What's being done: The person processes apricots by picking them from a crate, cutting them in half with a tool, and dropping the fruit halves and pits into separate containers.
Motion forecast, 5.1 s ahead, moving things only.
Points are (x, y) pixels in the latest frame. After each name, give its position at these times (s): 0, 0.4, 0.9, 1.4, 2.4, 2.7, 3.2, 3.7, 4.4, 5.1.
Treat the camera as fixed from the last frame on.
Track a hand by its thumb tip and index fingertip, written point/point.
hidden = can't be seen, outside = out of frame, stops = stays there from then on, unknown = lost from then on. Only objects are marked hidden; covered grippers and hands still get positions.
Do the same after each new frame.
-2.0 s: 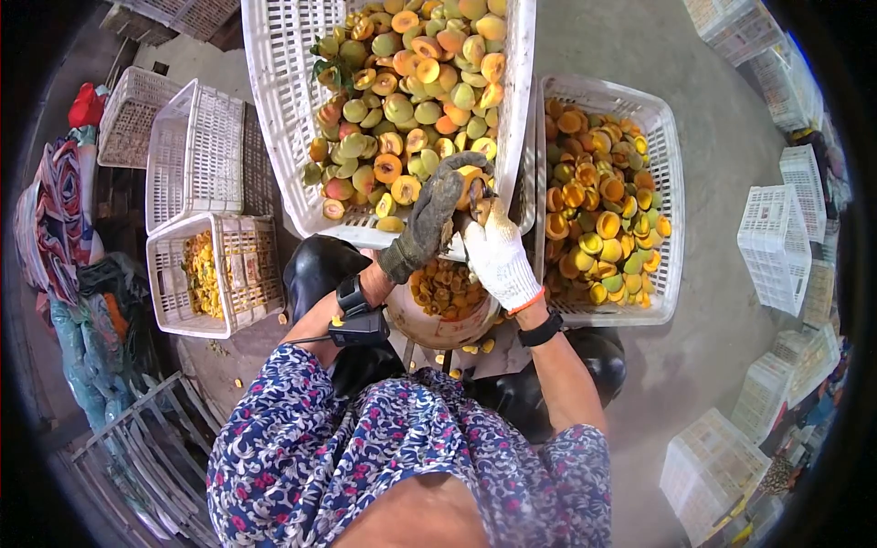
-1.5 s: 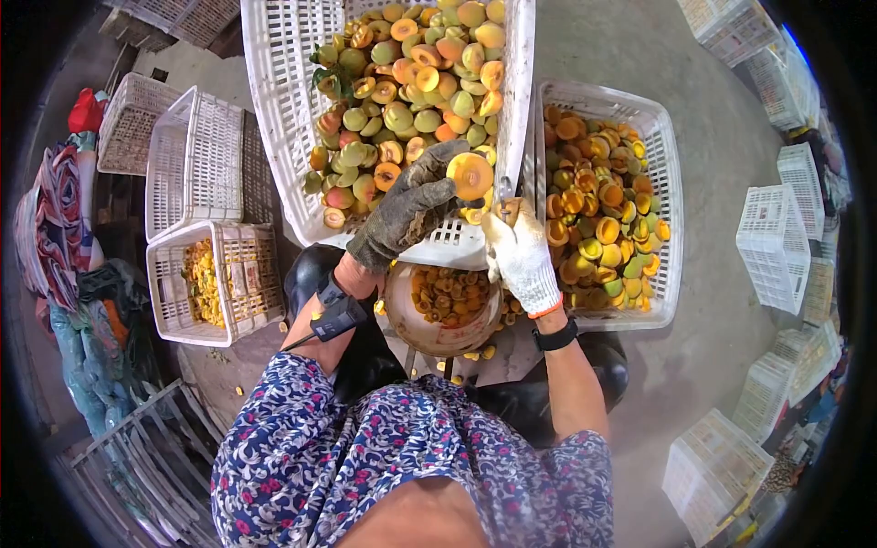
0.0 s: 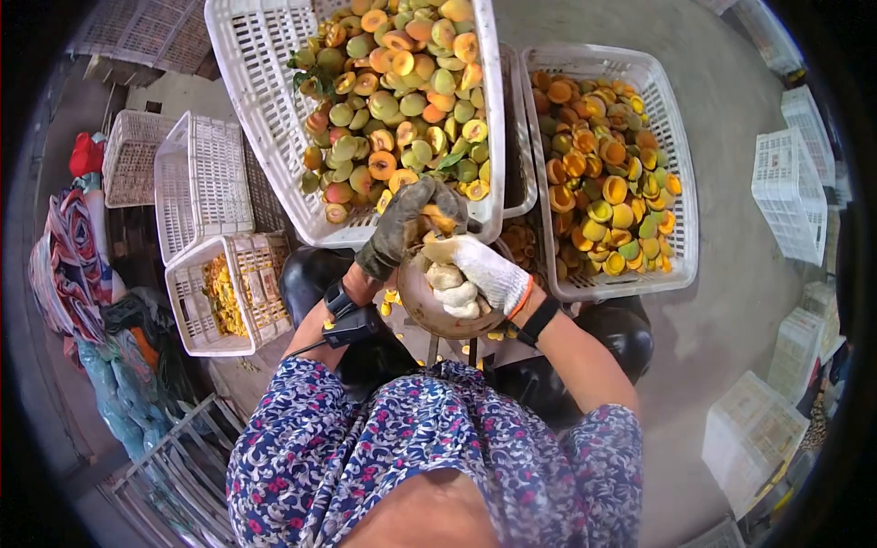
small metal pitting tool: (432, 237) (445, 229) (460, 219) (475, 210) (466, 219) (456, 271) (473, 258) (489, 246) (499, 188) (491, 201)
orange apricot half: (437, 219) (445, 151) hidden hidden hidden hidden hidden hidden hidden hidden
pale green apricot half: hidden hidden hidden (467, 181) (464, 205) (447, 259) (556, 113) hidden hidden hidden
yellow-green apricot half: hidden hidden hidden hidden hidden hidden hidden hidden (486, 180) (504, 191)
left hand: (427, 182)/(453, 210) (389, 122)/(431, 116) (405, 152)/(410, 141) (458, 188)/(458, 163) (463, 200)/(471, 188) (437, 219)/(465, 261) (441, 142)/(436, 115) (425, 177)/(424, 161) (458, 179)/(478, 152) (472, 155)/(510, 177)
right hand: (433, 247)/(432, 266) (460, 306)/(464, 303) (473, 293)/(471, 289) (475, 229)/(486, 213) (468, 244)/(472, 243) (457, 291)/(468, 309) (482, 298)/(484, 296) (478, 265)/(486, 271) (484, 224)/(493, 215) (482, 225)/(484, 226)

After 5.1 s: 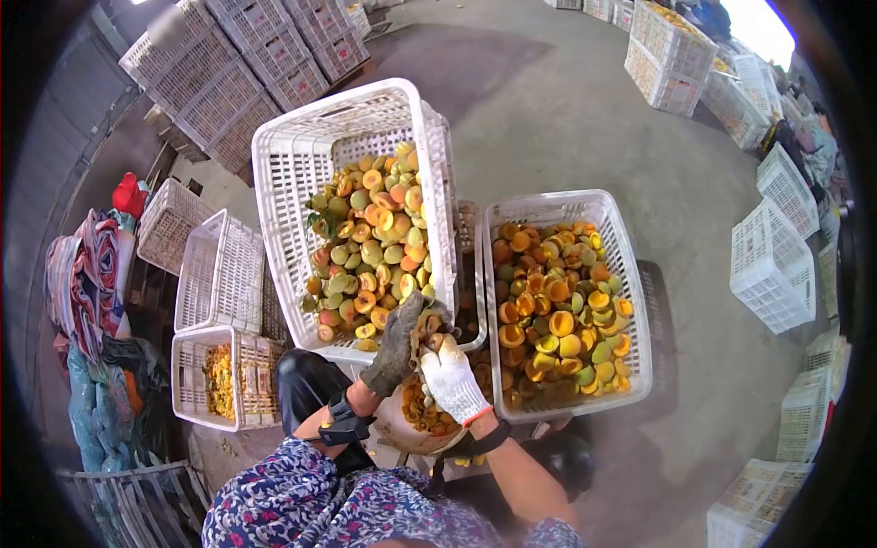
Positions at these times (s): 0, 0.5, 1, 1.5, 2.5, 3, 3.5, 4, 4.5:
small metal pitting tool: (434, 333) (424, 350) (407, 372) (386, 407) (415, 364) (430, 342) (422, 355) (411, 374) hidden
yellow-green apricot half: (434, 323) (424, 340) (405, 359) (376, 357) hidden hidden hidden hidden hidden
green-skinned apricot half: hidden hidden hidden hidden (376, 313) (418, 332) (427, 339) (407, 360) (444, 267)
left hand: (410, 297)/(442, 314) (411, 295)/(429, 329) (402, 319)/(417, 356) (360, 329)/(373, 339) (351, 292)/(385, 295) (393, 310)/(431, 316) (422, 313)/(440, 342) (396, 322)/(418, 359) (379, 252)/(397, 235)
right hand: (425, 351)/(429, 352) (412, 379)/(422, 374) (401, 382)/(411, 400) (394, 428)/(404, 432) (412, 380)/(413, 379) (430, 365)/(433, 347) (423, 372)/(428, 378) (405, 383)/(416, 396) (424, 416)/(430, 413)

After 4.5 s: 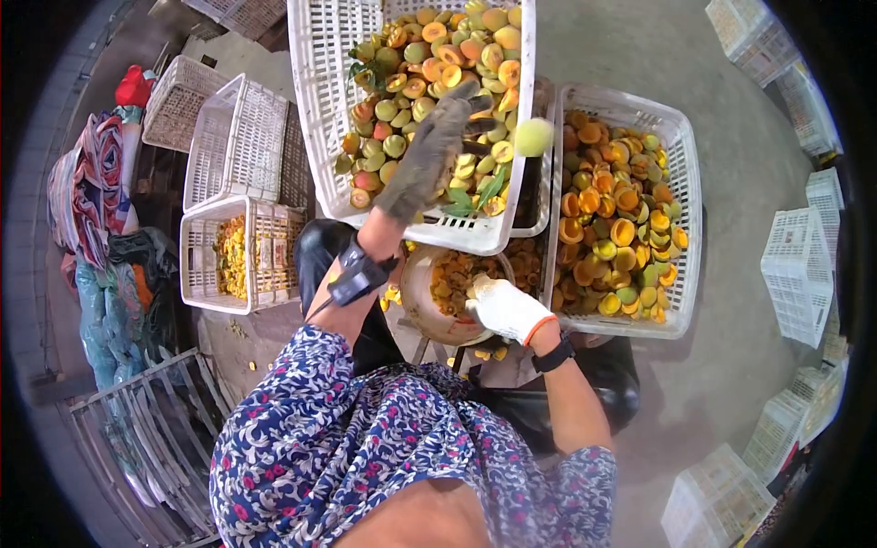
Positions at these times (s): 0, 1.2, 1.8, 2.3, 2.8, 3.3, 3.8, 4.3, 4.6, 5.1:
small metal pitting tool: hidden (535, 198) (524, 199) (513, 209) (488, 231) (482, 251) (481, 262) (480, 272) (479, 278) (532, 202)
yellow apricot half: hidden (488, 176) (518, 183) (514, 194) (495, 216) (479, 239) (439, 210) hidden hidden hidden
left hand: (459, 102)/(476, 89) (454, 163)/(482, 153) (493, 182)/(506, 166) (499, 176)/(519, 178) (486, 181)/(508, 207) (488, 206)/(497, 240) (427, 171)/(453, 181) (442, 120)/(437, 98) (427, 121)/(431, 102) (450, 136)/(489, 133)
right hand: (471, 308)/(476, 305) (514, 218)/(512, 220) (509, 220)/(516, 213) (502, 230)/(502, 219) (481, 251)/(489, 267) (472, 277)/(476, 289) (482, 321)/(484, 316) (483, 307)/(487, 298) (476, 287)/(487, 281) (510, 225)/(512, 226)

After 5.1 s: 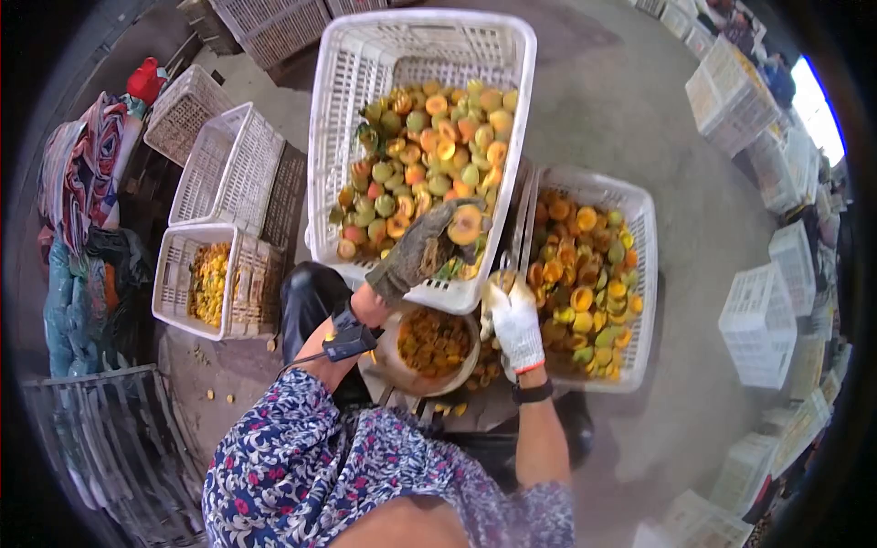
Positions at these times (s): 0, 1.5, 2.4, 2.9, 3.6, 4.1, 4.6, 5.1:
small metal pitting tool: (506, 269) (459, 304) (461, 317) (461, 323) (477, 318) (482, 297) (483, 262) (471, 269)
yellow-orange apricot half: (465, 225) (465, 290) hidden hidden hidden hidden hidden hidden
orange apricot half: hidden hidden hidden hidden hidden (437, 212) (476, 246) (470, 258)
left hand: (446, 206)/(477, 207) (473, 263)/(478, 292) (458, 180)/(454, 160) (449, 189)/(448, 175) (447, 177)/(458, 157) (438, 209)/(442, 199) (468, 251)/(472, 232) (454, 231)/(478, 239)
right hand: (485, 287)/(487, 288) (450, 320)/(454, 333) (459, 354)/(462, 357) (463, 341)/(468, 346) (472, 339)/(479, 337) (469, 310)/(475, 308) (471, 281)/(482, 277) (463, 289)/(467, 286)

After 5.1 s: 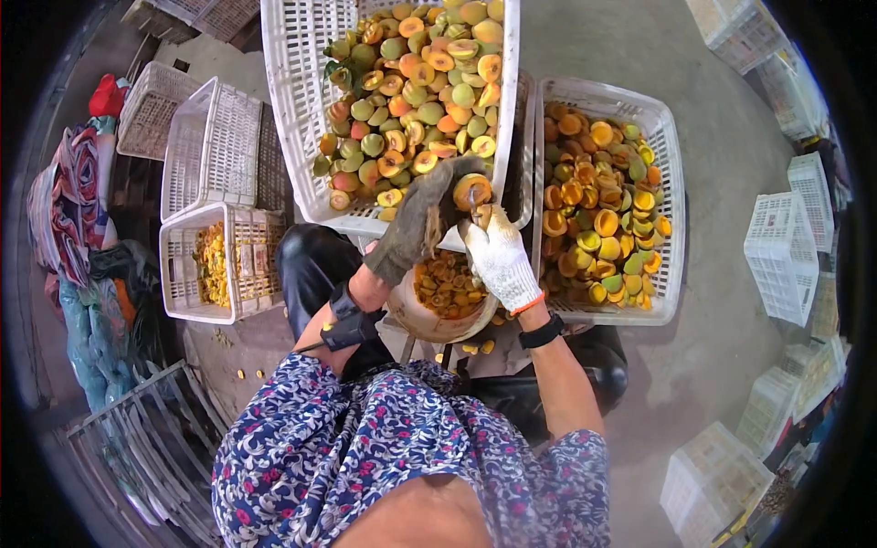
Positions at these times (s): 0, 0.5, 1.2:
small metal pitting tool: (477, 203) (450, 243) (456, 262)
orange apricot half: (473, 192) (445, 228) hidden
left hand: (449, 163)/(480, 167) (439, 173)/(455, 225) (449, 152)/(451, 141)
right hand: (471, 227)/(475, 222) (451, 255)/(443, 268) (456, 284)/(462, 284)

